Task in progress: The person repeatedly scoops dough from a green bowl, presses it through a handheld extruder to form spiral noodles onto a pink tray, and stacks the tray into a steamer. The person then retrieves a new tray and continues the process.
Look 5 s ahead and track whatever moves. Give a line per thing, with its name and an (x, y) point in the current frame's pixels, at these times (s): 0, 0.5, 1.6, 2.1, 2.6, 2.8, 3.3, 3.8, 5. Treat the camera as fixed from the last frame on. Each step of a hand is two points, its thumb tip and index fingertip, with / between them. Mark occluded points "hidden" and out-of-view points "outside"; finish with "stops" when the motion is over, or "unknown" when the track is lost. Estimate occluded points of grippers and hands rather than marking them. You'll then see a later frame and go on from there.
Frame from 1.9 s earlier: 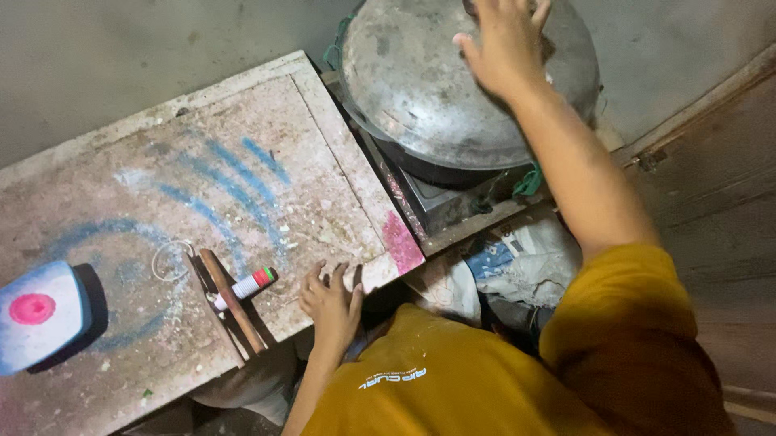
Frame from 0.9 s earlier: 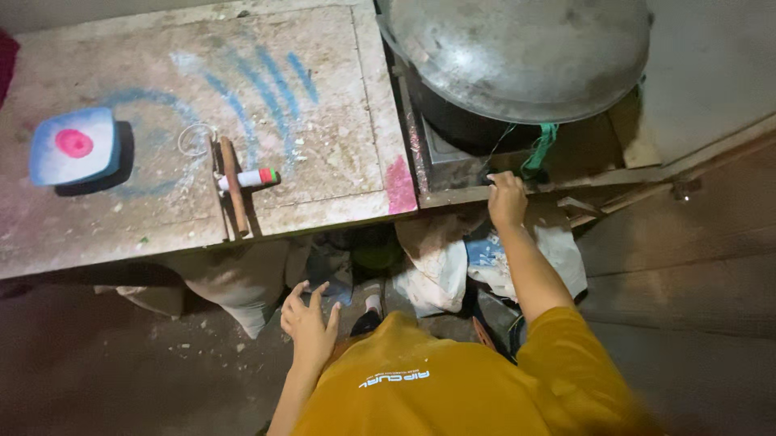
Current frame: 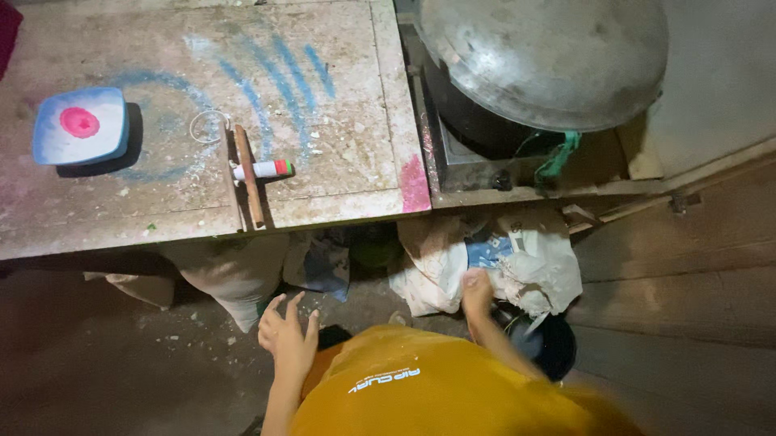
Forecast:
bright pink round sheet: hidden outside outside outside outside outside (22, 27) outside outside
left hand: (316, 315)/(301, 295) (263, 309)/(247, 289) (85, 229)/(59, 205) (36, 76)/(32, 66) (13, 63)/(18, 62) outside (70, 103)/(59, 77) outside outside
right hand: (465, 261)/(468, 262) (315, 244)/(313, 251) (281, 177)/(271, 164) (191, 163)/(179, 153) (269, 199)/(268, 193) (253, 174)/(255, 168) (115, 55)/(107, 41) outside (119, 22)/(113, 24)

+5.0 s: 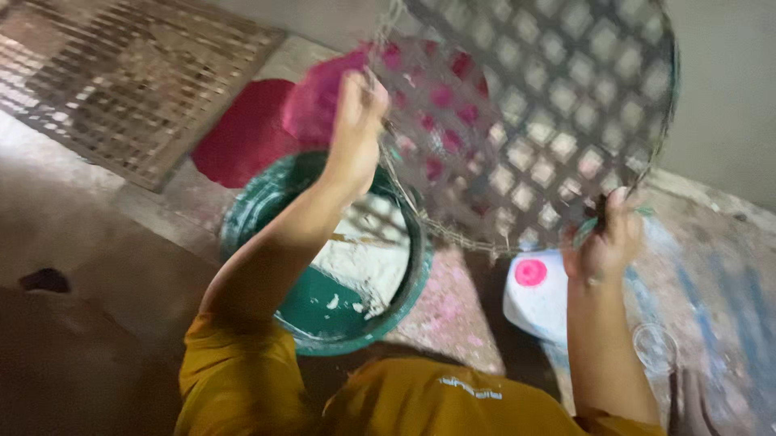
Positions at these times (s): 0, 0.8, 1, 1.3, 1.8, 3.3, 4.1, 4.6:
wooden noodle press: (691, 406) (691, 406) (691, 406) (691, 406) (691, 406) (688, 433) (554, 289) (554, 281)
round woven bamboo tray: (521, 109) (552, 293) (553, 316) (553, 316) (553, 316) (513, 358) (547, 377) (547, 377)
dark red mesh liner: (246, 136) (246, 136) (248, 133) (232, 137) (567, 217) (546, 280) (580, 289) (580, 289)
left hand: (377, 88)/(374, 84) (256, 181)/(269, 162) (257, 182)/(258, 183) (196, 104)/(191, 92) (536, 148)/(542, 103) (486, 314)/(482, 292) (455, 206)/(480, 229) (454, 206)/(477, 228)
right hand: (624, 203)/(598, 189) (639, 310)/(631, 309) (664, 371)/(658, 372) (709, 420)/(718, 429) (561, 294)/(516, 251) outside (582, 305)/(589, 351) (574, 298)/(594, 337)

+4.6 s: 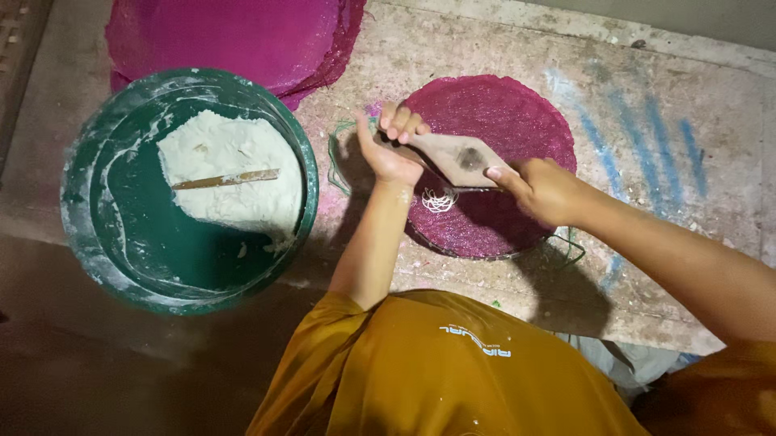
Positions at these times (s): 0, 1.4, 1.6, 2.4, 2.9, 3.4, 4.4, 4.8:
wooden noodle press: (461, 161) (496, 113) (501, 113) (262, 333) (235, 232) (198, 192) (169, 250) (169, 252)
flat wooden spatula stick: (226, 179) (226, 179) (226, 179) (226, 179) (226, 179) (226, 179) (278, 147) (318, 189)
left hand: (353, 110)/(383, 128) (414, 209)/(424, 177) (416, 204)/(424, 170) (279, 310)/(303, 277) (265, 245)/(279, 238) (244, 184)/(213, 172) (214, 221)/(196, 219) (213, 224)/(181, 222)
right hand: (491, 172)/(517, 204) (532, 139)/(529, 168) (529, 145)/(524, 164) (354, 289)/(367, 273) (304, 115)/(272, 122) (270, 147)/(255, 119) (300, 148)/(303, 141) (361, 169)/(331, 175)

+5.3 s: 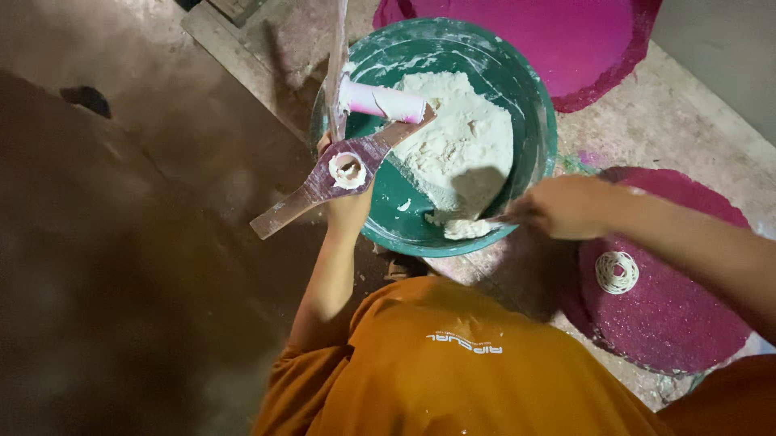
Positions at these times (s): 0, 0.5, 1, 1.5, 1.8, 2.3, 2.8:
wooden noodle press: (347, 166) (430, 158) (404, 128) (405, 114) (402, 132) (388, 143) (355, 118)
flat wooden spatula stick: (485, 223) (461, 165) (444, 122) (457, 153) (461, 153) (456, 157) (450, 136)
left hand: (375, 160)/(352, 137) (454, 178)/(441, 142) (418, 132)/(411, 97) (423, 126)/(406, 84) (414, 139)/(394, 80) (414, 163)/(411, 129) (381, 130)/(374, 107)
right hand: (530, 222)/(502, 217) (486, 171)/(485, 165) (496, 176)/(486, 142) (473, 173)/(467, 146) (497, 164)/(487, 159) (524, 175)/(505, 156) (514, 169)/(507, 156)

